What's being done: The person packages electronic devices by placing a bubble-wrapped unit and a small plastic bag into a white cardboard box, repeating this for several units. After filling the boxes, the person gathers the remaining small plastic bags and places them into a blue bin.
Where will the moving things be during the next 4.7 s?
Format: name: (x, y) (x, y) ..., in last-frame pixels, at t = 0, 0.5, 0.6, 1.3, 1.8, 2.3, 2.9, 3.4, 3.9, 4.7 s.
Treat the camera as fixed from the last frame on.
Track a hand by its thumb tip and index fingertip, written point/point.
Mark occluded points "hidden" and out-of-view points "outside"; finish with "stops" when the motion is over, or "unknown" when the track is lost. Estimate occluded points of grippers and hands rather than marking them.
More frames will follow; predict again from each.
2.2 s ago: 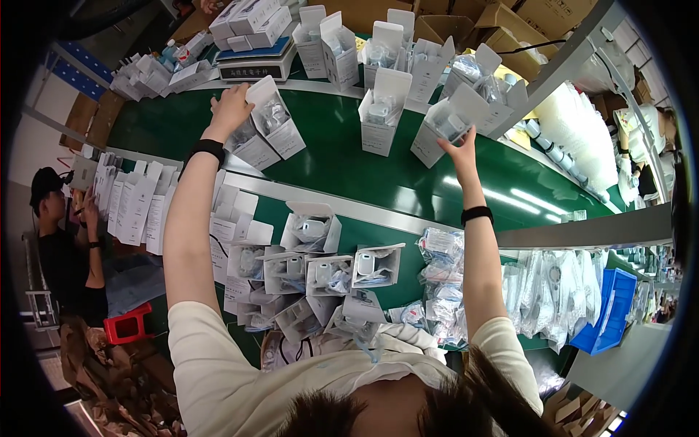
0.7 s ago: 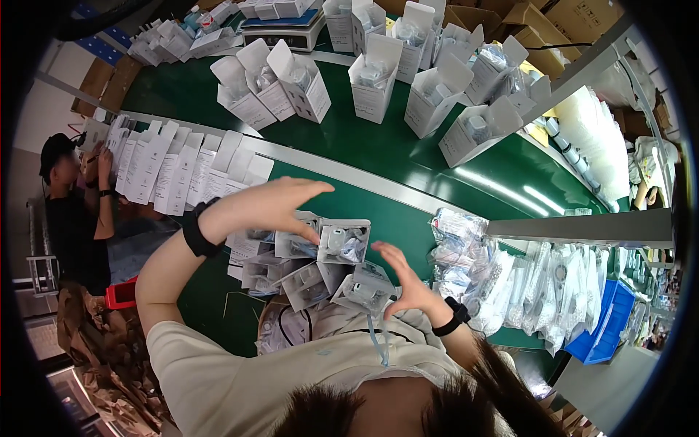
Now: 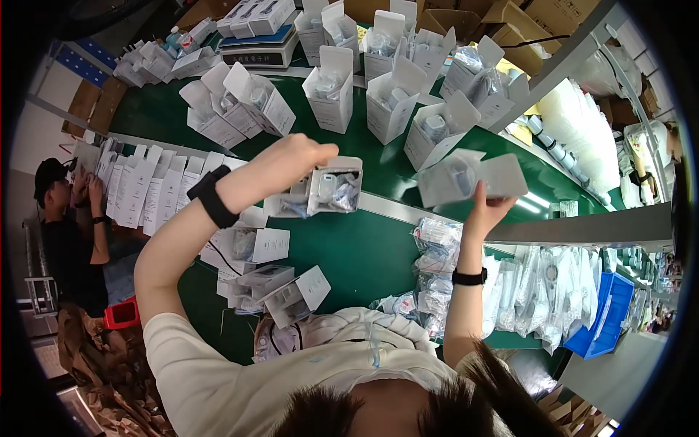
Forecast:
white cardboard box: (335, 188) (346, 135) (313, 118) (313, 118) (313, 118) (313, 118) (313, 118) (313, 118) (313, 118) hidden
white cardboard box: (289, 200) (312, 144) (283, 118) (283, 118) (283, 118) (283, 118) (283, 118) (283, 118) (283, 118) hidden
white cardboard box: (464, 180) (389, 147) stops
white cardboard box: (251, 245) (251, 245) (251, 245) (307, 214) (367, 149) (308, 176) (308, 176) (316, 138) (317, 146) (317, 146)
white cardboard box: (295, 297) (295, 297) (295, 297) (449, 222) (442, 153) stops
white cardboard box: (260, 287) (260, 287) (260, 287) (260, 287) (260, 287) (247, 286) (497, 172) (496, 178) (480, 179) (480, 179)
white cardboard box: hidden hidden hidden hidden hidden (238, 263) (238, 263) (238, 263) (247, 243) (388, 278)
left hand: (316, 164)/(318, 158) (336, 105)/(347, 89) (316, 115)/(326, 84) (288, 192)/(290, 186) (357, 124)/(351, 102) (203, 195)/(170, 131) (339, 202)/(302, 167) (347, 161)/(314, 143) (271, 246)/(247, 216) (372, 305)/(370, 248)
right hand: (481, 182)/(510, 177) (474, 160)/(510, 159) (421, 208)/(458, 174) (428, 242)/(476, 222) (469, 173)/(506, 174) (276, 306)/(275, 254) (479, 175)/(519, 187) (479, 172)/(515, 190) (461, 228)/(487, 220) (378, 304)/(412, 254)

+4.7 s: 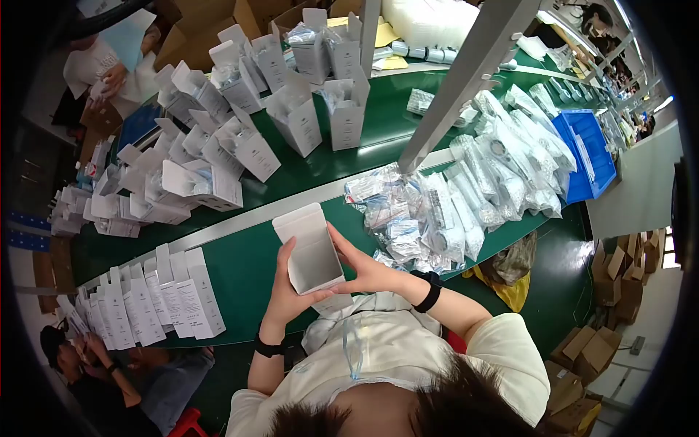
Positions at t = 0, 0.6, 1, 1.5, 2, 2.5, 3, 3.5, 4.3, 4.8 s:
white cardboard box: (311, 253) (326, 224) (333, 222) (328, 223) (321, 232) (329, 228) (327, 224) (339, 218) (362, 121) (321, 127)
white cardboard box: (203, 297) (203, 297) (203, 297) (203, 297) (203, 297) (203, 297) (203, 297) (203, 297) (335, 257) (328, 233)
bubble-wrapped device: (446, 213) (455, 207) (483, 189) (366, 195) (330, 235) (339, 227) (345, 225) (352, 223) (368, 108) (363, 112)
bubble-wrapped device: (428, 105) (428, 105) (428, 105) (428, 105) (428, 105) (428, 105) (428, 105) (428, 105) (428, 105) (402, 129)
small plastic accessory bag: hidden hidden hidden hidden hidden (394, 153) (348, 214) (360, 209) (380, 105) (374, 111)
left hand: (329, 288)/(290, 240) (339, 248)/(308, 222) (349, 242)/(310, 227) (362, 236)/(324, 235) (349, 244)/(308, 247) (329, 241)/(320, 238) (323, 231)/(318, 232) (320, 233)/(311, 231) (351, 255)/(316, 226) (348, 232)/(316, 207)
right hand: (333, 284)/(331, 221) (430, 208)/(444, 181) (487, 178)/(511, 156) (352, 205)/(386, 159) (377, 218)/(377, 200) (395, 165)/(399, 154) (348, 234)/(340, 218) (358, 245)/(347, 218) (368, 143)/(369, 111) (394, 142)/(390, 122)

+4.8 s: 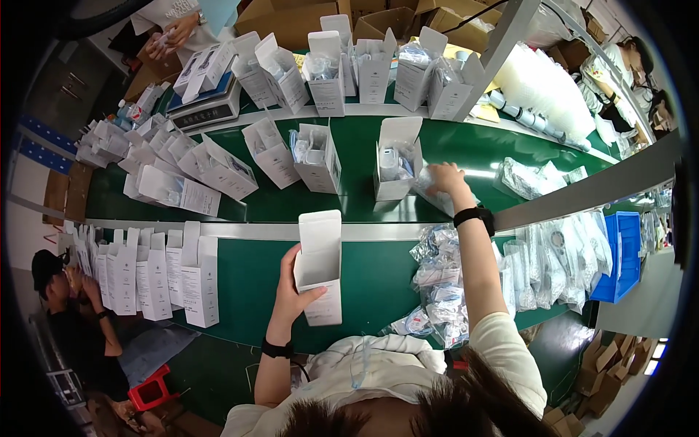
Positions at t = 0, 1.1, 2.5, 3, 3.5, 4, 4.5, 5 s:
white cardboard box: (320, 271) (367, 304) (382, 291) (438, 183) (324, 160) stops
white cardboard box: (200, 286) (200, 286) (200, 286) (200, 286) (200, 286) (249, 281) (299, 326) (316, 317)
white cardboard box: hidden hidden hidden (196, 268) (196, 268) (244, 255) (279, 293) (276, 283)
white cardboard box: hidden hidden hidden hidden (188, 266) (223, 271) (242, 302) (231, 293)
row of empty white boxes: (142, 276) (142, 276) (142, 276) (142, 276) (146, 259) (171, 257) (187, 267) (178, 259)
bubble-wrapped device: (437, 188) (370, 306) (383, 294) hidden hidden hidden hidden hidden
small plastic accessory bag: hidden (439, 234) (384, 263) hidden hidden hidden hidden hidden
left hand: (329, 290)/(305, 250) (359, 296)/(337, 275) (359, 263)/(355, 259) (304, 325)/(288, 317) (129, 305)/(120, 307) (134, 276)/(137, 271) (146, 271)/(152, 267) (131, 278)/(130, 267)
right hand: (432, 188)/(435, 162) (443, 235)/(444, 217) (384, 297)/(380, 271) (427, 165)/(460, 139) (421, 177)/(444, 161) (260, 289)/(267, 260) (238, 336)/(270, 313) (275, 339)/(304, 307)

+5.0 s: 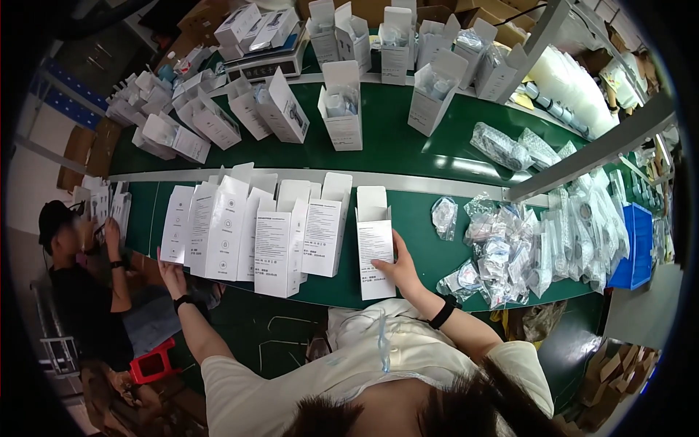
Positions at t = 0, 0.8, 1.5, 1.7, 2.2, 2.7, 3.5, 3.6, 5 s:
white cardboard box: (376, 249) (395, 205) (419, 196) (419, 188) (403, 202) (409, 202) (417, 206) (416, 206) (422, 128)
white cardboard box: (324, 229) (357, 233) (357, 233) (357, 233) (357, 233) (357, 233) (357, 233) (357, 233) (407, 234)
white cardboard box: (277, 249) (326, 252) stops
row of empty white boxes: (215, 227) (278, 240) stops
bubble-wrapped device: (500, 146) (500, 146) (465, 155) (480, 154) (435, 187) (412, 214) (409, 207) (409, 207) (419, 122)
small plastic accessory bag: (443, 216) (443, 216) (443, 216) (443, 216) (445, 217) (447, 218) (432, 208) (431, 207) (433, 125)
left hand: (168, 260)/(165, 249) (383, 309)/(320, 267) (430, 225)/(427, 198) (431, 215)/(419, 198) (424, 213)/(404, 200) (419, 226)/(409, 211) (412, 213)/(407, 212) (412, 214)/(408, 212) (412, 236)/(398, 203)
right hand: (372, 264)/(389, 230) (421, 263)/(445, 226) (465, 158)/(460, 130) (480, 152)/(492, 124) (444, 206)/(450, 188) (447, 221)/(452, 205) (445, 215)/(443, 211) (444, 216)/(441, 211) (479, 134)/(490, 114)

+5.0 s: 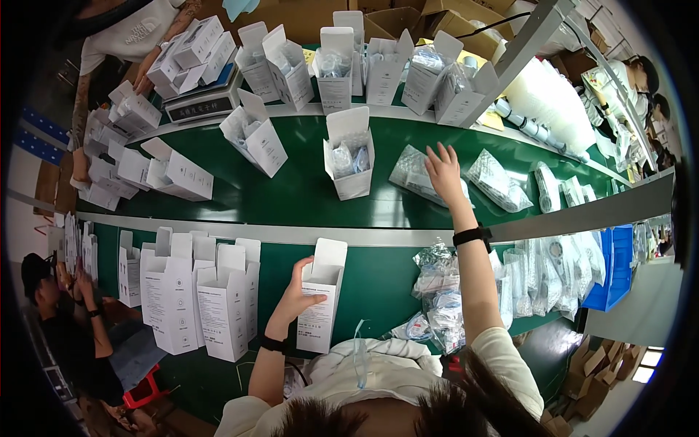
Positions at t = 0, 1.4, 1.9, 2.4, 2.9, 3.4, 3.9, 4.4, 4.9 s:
white cardboard box: (320, 297) (349, 279) (352, 279) (356, 282) (358, 282) (354, 281) (347, 283) (312, 249) (291, 173)
bubble-wrapped device: (424, 177) (342, 270) (339, 265) (350, 258) (353, 256) (350, 249) (333, 238) (315, 226) (298, 168)
bubble-wrapped device: (499, 181) (499, 181) (499, 181) (499, 181) (499, 181) (499, 181) (499, 181) (499, 181) (419, 172)
small plastic accessory bag: hidden (432, 277) (423, 281) (416, 282) (410, 249) (363, 276) (358, 258) (329, 218) (311, 158)
small plastic accessory bag: hidden (385, 228) (385, 228) (385, 228) (385, 228) (385, 228) (385, 228) (378, 233) (399, 278)
left hand: (328, 299)/(314, 259) (348, 302)/(327, 277) (347, 287)/(341, 279) (344, 271)/(337, 272) (346, 268)/(338, 269) (344, 267)/(337, 267) (344, 268)/(337, 268) (305, 234)/(298, 236) (307, 178)/(271, 157)
right hand: (421, 165)/(431, 138) (439, 268)/(443, 251) (434, 280)/(433, 270) (433, 268)/(432, 262) (425, 250)/(429, 240) (394, 290)/(382, 289) (364, 291)/(362, 282) (388, 228)/(395, 204) (420, 208)/(426, 181)

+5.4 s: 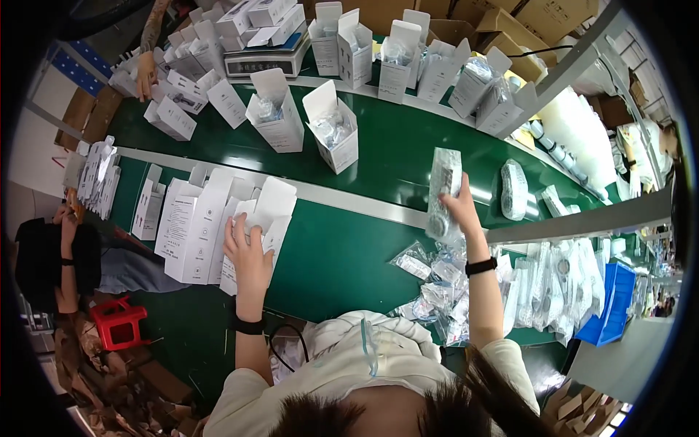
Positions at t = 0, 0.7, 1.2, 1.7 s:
white cardboard box: (249, 246) (378, 273) (385, 252) (380, 249)
bubble-wrapped device: (443, 194) (433, 283) (449, 259) (390, 282)
left hand: (274, 255)/(257, 227) (374, 278)/(377, 237) (388, 277)/(373, 246) (378, 266)/(356, 244)
right hand: (440, 196)/(454, 168) (444, 257)/(444, 233) (467, 223)/(482, 210) (404, 264)/(413, 245)

